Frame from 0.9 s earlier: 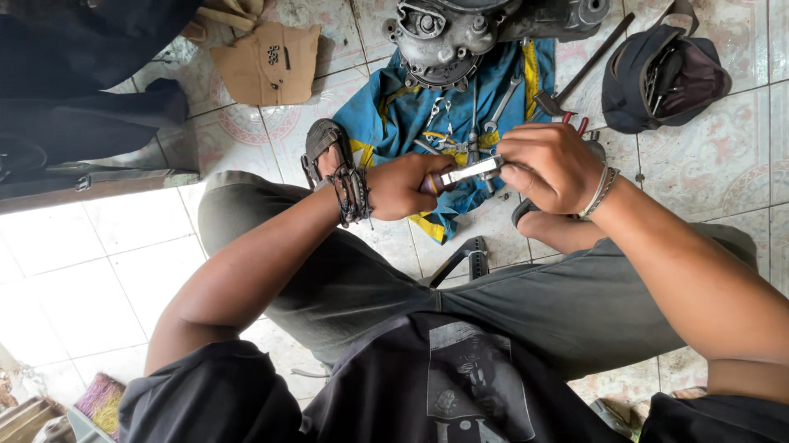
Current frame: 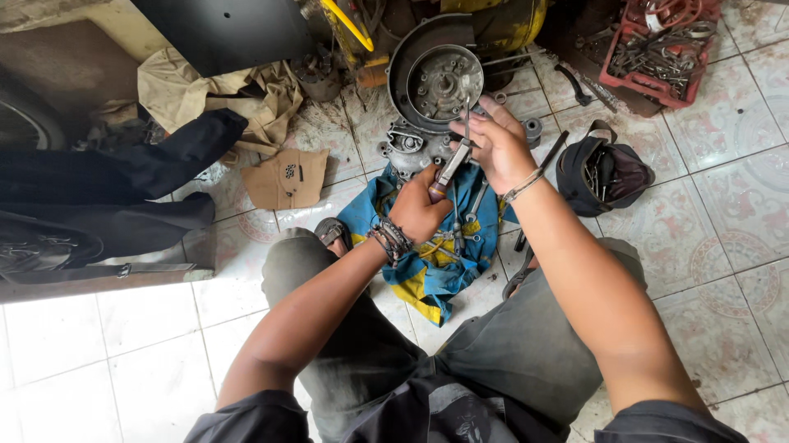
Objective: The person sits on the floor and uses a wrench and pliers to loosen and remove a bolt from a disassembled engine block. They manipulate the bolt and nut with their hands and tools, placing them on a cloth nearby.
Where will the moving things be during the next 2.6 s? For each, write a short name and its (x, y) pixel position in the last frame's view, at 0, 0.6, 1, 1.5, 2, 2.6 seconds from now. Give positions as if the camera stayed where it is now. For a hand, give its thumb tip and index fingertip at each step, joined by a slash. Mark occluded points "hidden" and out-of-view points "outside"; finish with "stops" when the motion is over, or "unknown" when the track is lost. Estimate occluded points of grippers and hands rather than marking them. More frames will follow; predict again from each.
flat metal tool with purple handle: (450, 170) (449, 171) (426, 156) (411, 136) (420, 137) (429, 149)
slim silver wrench: (467, 123) (491, 121) (472, 128) (439, 150) (454, 158) (453, 161)
left hand: (445, 203)/(445, 186) (448, 206)/(445, 198) (438, 186)/(425, 187) (428, 168)/(420, 160) (432, 179)/(429, 165) (437, 189)/(440, 172)
right hand: (471, 122)/(485, 96) (491, 104)/(498, 81) (479, 124)/(485, 111) (456, 174)/(449, 158) (461, 175)/(452, 175) (454, 175)/(447, 176)

